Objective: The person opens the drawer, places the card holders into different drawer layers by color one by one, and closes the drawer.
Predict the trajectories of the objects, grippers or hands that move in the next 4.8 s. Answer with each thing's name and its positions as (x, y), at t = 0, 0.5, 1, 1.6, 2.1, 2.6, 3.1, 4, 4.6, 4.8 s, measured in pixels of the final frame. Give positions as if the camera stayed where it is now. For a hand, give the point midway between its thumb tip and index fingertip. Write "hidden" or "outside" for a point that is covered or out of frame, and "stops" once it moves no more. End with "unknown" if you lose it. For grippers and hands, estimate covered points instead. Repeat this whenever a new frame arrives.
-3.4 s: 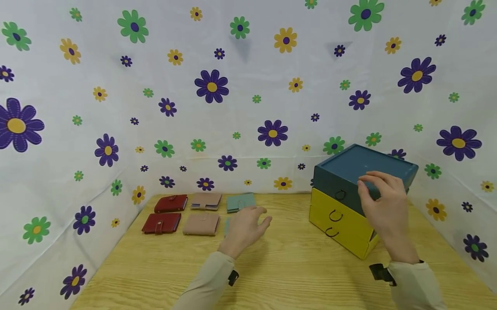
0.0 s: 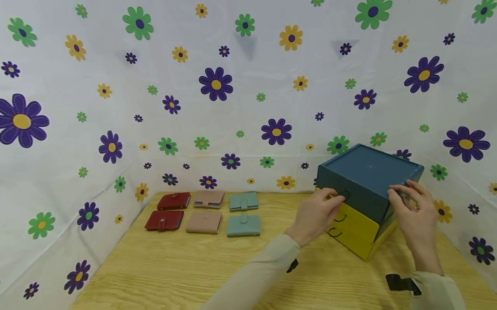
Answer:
dark blue drawer: (351, 193) (351, 192) (351, 193) (348, 195) (344, 199) (342, 202) (338, 204) (336, 206) stops
left hand: (329, 200) (330, 202) (330, 202) (326, 204) (322, 208) (319, 211) (313, 214) (308, 218) (305, 221) (305, 221)

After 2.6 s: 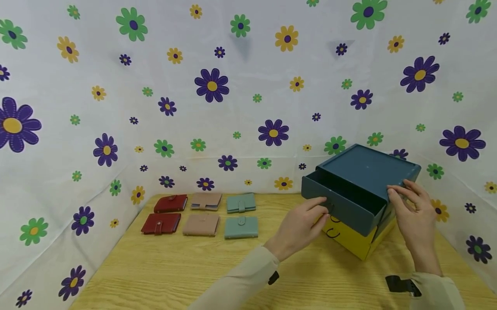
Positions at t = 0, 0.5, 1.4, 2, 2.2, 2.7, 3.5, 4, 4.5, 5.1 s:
dark blue drawer: (339, 202) (336, 205) (334, 207) (331, 209) stops
left hand: (316, 212) (311, 216) (306, 219) (303, 222) (302, 223) (300, 224) (267, 215) (246, 219) (236, 220) (233, 219)

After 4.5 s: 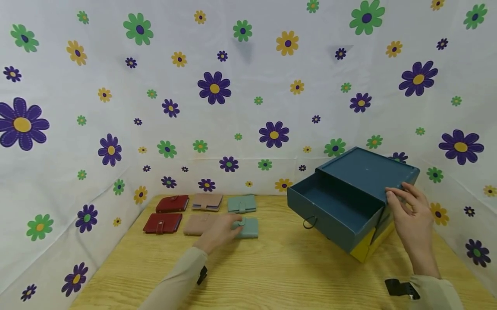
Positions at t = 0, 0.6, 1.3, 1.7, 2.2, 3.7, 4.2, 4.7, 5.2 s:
mint green card holder: (245, 228) (245, 228) (246, 227) (249, 227) (250, 226) (257, 186) (272, 172) (300, 176) (318, 185)
left hand: (237, 220) (233, 220) (234, 226) (235, 227) (237, 227) (244, 191) (255, 179) (281, 181) (300, 185)

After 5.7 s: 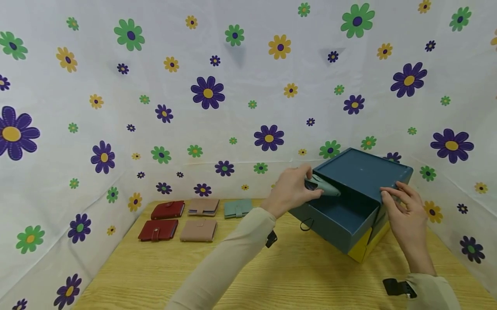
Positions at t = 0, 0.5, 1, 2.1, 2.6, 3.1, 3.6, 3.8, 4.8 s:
mint green card holder: (322, 186) (324, 200) stops
left hand: (305, 185) (310, 182) (302, 178) (259, 181) (241, 190) (233, 195) (230, 200) (229, 200) (227, 205)

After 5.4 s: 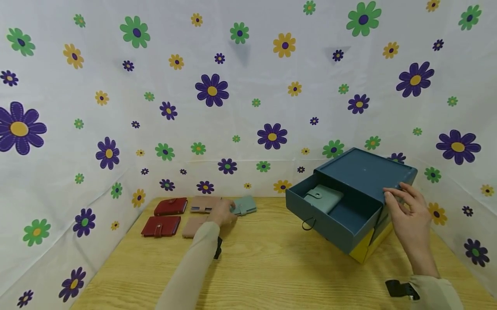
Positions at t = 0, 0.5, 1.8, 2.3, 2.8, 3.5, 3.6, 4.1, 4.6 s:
mint green card holder: (244, 206) (244, 205) (245, 208) (246, 208) (244, 207) (247, 196) (248, 195) (255, 188) (261, 180)
left hand: (230, 208) (232, 207) (233, 213) (232, 214) (232, 209) (234, 200) (235, 199) (242, 192) (247, 184)

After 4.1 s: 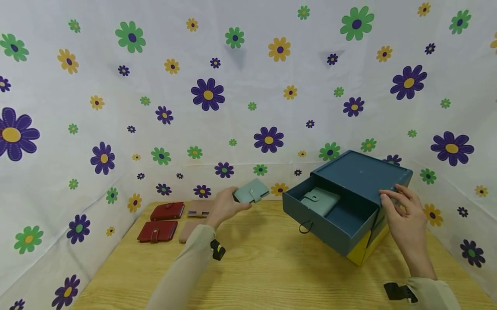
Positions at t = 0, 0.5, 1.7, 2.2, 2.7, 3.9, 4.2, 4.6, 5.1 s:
mint green card holder: (252, 191) (257, 183) (284, 174) (308, 185) (323, 198) (347, 220) stops
left hand: (239, 196) (244, 188) (268, 180) (288, 188) (300, 201) (330, 203) (323, 198) (325, 192) (321, 191)

